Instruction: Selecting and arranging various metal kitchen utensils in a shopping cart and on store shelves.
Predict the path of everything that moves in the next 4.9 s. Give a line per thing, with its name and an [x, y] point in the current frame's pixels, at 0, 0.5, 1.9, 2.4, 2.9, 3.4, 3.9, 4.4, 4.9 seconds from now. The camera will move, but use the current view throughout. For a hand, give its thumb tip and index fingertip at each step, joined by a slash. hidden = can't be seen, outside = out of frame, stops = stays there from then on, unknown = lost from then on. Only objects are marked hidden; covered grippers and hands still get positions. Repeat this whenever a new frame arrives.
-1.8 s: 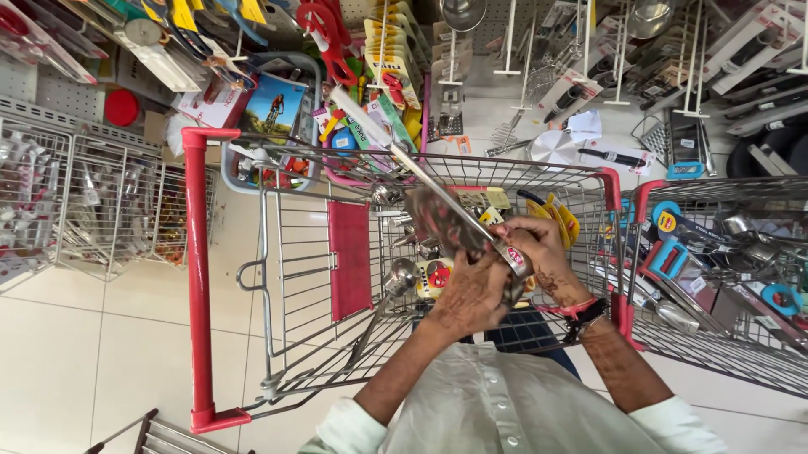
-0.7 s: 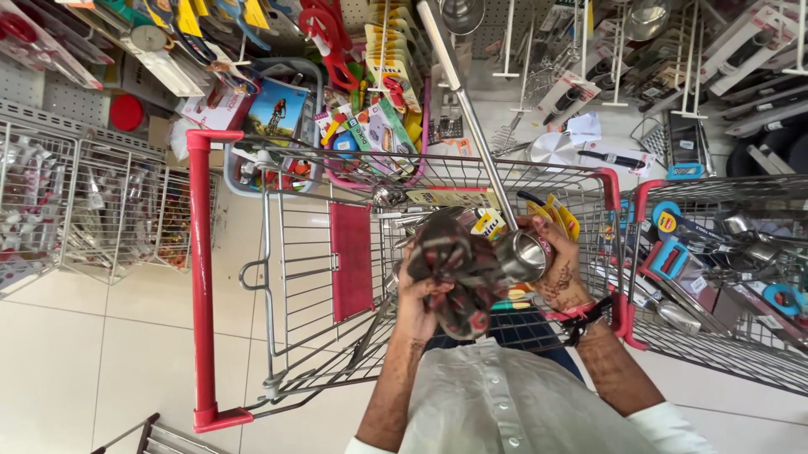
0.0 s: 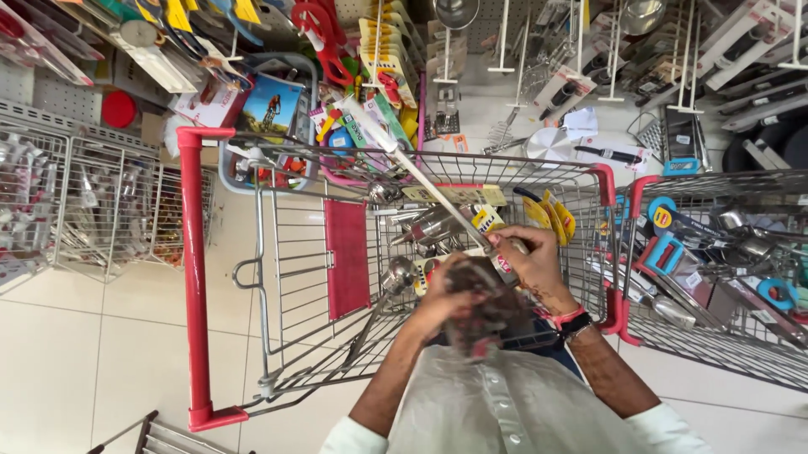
dark red-patterned cloth: [480, 306] [480, 253] [440, 264] stops
small steel measuring ladle: [439, 198] [427, 206] [467, 263] [447, 256] [481, 172] outside outside outside hidden
left hand: [480, 298]/[470, 261] [455, 214]/[422, 209] [387, 208]/[417, 200] [440, 178]/[425, 159] [505, 84]/[481, 46] outside unknown
right hand: [496, 241]/[491, 236] [478, 281]/[483, 270] [538, 302]/[523, 305] [474, 241]/[468, 224] [502, 71]/[493, 57] outside unknown

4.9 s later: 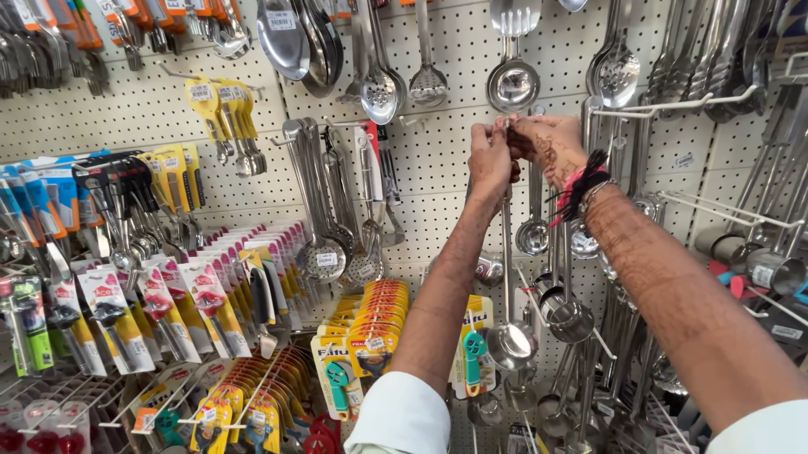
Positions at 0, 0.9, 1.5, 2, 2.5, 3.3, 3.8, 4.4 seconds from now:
small steel measuring ladle: [509, 252] [511, 228] [518, 310] hidden hidden hidden hidden hidden
left hand: [500, 124]/[499, 138] [511, 139]/[505, 142] [509, 272]/[496, 236] outside outside outside outside outside
right hand: [515, 119]/[512, 125] [517, 162]/[517, 138] [514, 213]/[527, 194] [513, 432]/[528, 447] outside outside outside outside

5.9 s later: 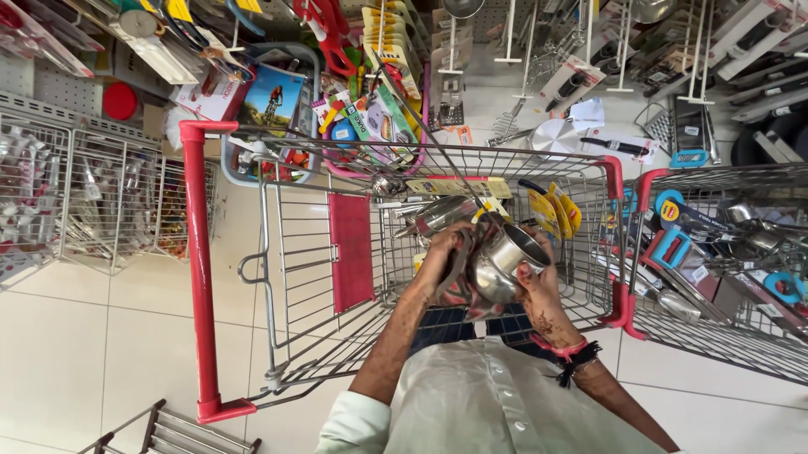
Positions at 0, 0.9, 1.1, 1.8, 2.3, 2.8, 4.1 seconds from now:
dark red-patterned cloth: [467, 271] [457, 290] [472, 268] [462, 288] [465, 240] [484, 224] [465, 247]
large steel measuring ladle: [477, 208] [448, 227] [454, 223] [457, 226] [517, 209] [515, 203] [469, 218]
left hand: [459, 242]/[477, 233] [477, 227]/[486, 238] [479, 237]/[474, 227] [483, 241]/[486, 236] [437, 221]/[448, 209] [510, 273]/[502, 253] [444, 230]/[480, 203]
right hand: [523, 268]/[524, 231] [508, 285]/[519, 233] [507, 285]/[527, 229] [515, 279]/[524, 230] [511, 253]/[511, 265] [541, 249]/[530, 244] [535, 248]/[500, 250]

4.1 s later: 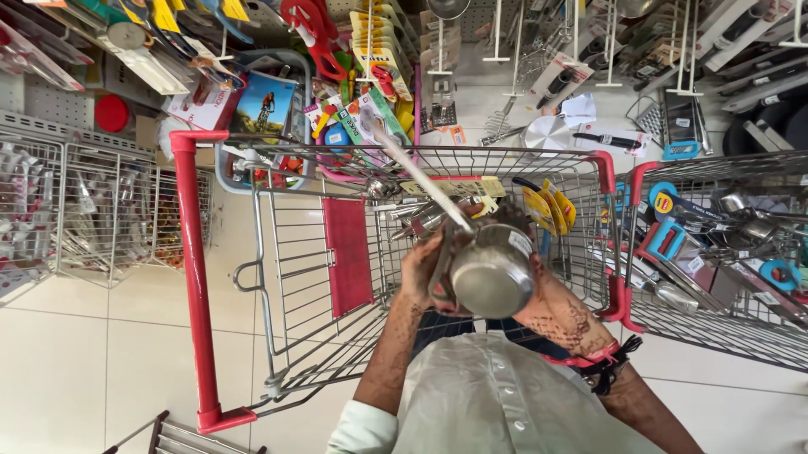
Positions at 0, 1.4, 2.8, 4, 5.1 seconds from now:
dark red-patterned cloth: [449, 262] [479, 305] [514, 284] [509, 309] [374, 72]
large steel measuring ladle: [461, 227] [479, 225] [546, 227] [511, 225] [478, 263]
left hand: [437, 239]/[472, 210] [506, 308]/[517, 259] [507, 310]/[518, 259] [506, 299]/[522, 277] [413, 89]/[368, 74]
right hand: [529, 253]/[494, 256] [533, 241]/[523, 222] [557, 239]/[547, 215] [540, 243]/[519, 224] [523, 294]/[505, 296]

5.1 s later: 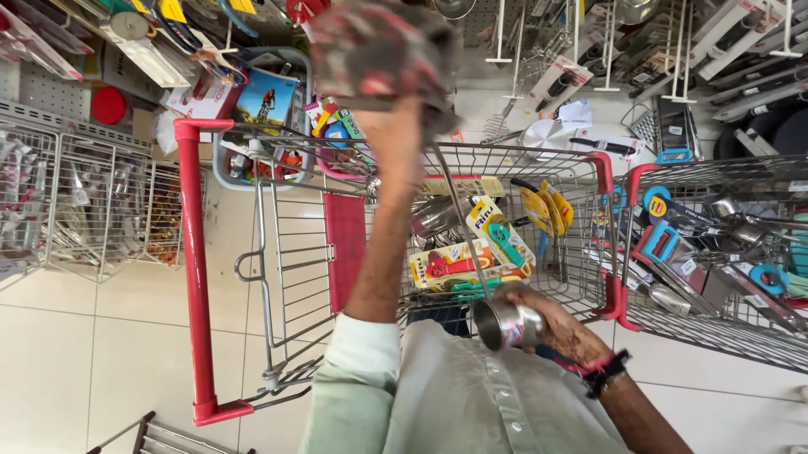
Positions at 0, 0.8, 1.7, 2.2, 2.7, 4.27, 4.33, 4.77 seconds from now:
dark red-patterned cloth: [383, 61] [446, 249] stops
large steel measuring ladle: [475, 259] [491, 243] [484, 212] [527, 71] outside outside outside outside
left hand: [418, 81]/[373, 65] [460, 209]/[495, 204] [499, 121]/[510, 121] outside outside unknown
right hand: [519, 290]/[501, 292] [516, 276]/[496, 279] [502, 158]/[501, 151] outside outside unknown

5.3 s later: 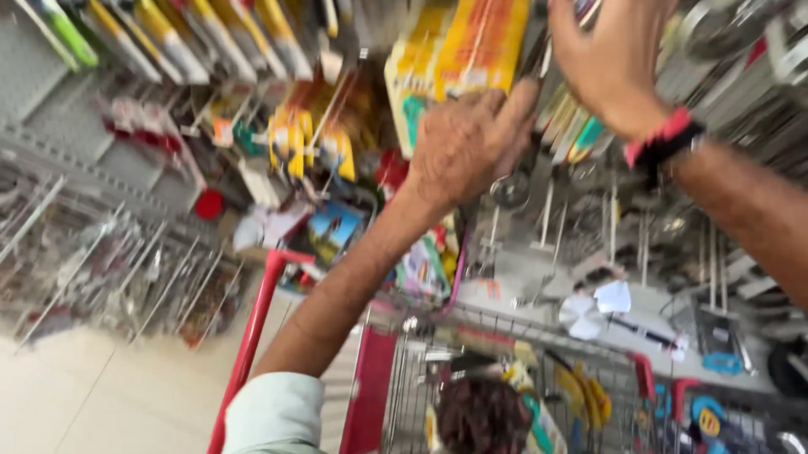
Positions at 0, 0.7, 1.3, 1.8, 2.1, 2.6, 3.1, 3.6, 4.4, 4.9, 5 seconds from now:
dark red-patterned cloth: [482, 416] [491, 414] [473, 420] [414, 423] [421, 442] [450, 398] [483, 369] [458, 377] [479, 442] [486, 435] [481, 431]
steel scoop: hidden [475, 362] [475, 362] [475, 362] [470, 362] [481, 407] [484, 405] [483, 402] [525, 389] [539, 380] [543, 386]
left hand: [527, 122]/[523, 89] [459, 382]/[458, 359] [457, 407]/[452, 399] [384, 418]/[389, 417] [374, 439]/[388, 446] [474, 429]/[449, 390] [444, 374]/[468, 372] [443, 388]/[466, 384] outside/[530, 422] outside outside
right hand: [565, 13]/outside [522, 425]/[520, 393] [499, 431]/[486, 411] [482, 415]/[475, 400] [482, 402]/[480, 395] [490, 430]/[483, 400] [509, 430]/[497, 405] [517, 433]/[509, 410] [539, 436]/[535, 396] [535, 421]/[541, 392] [535, 421]/[545, 388]

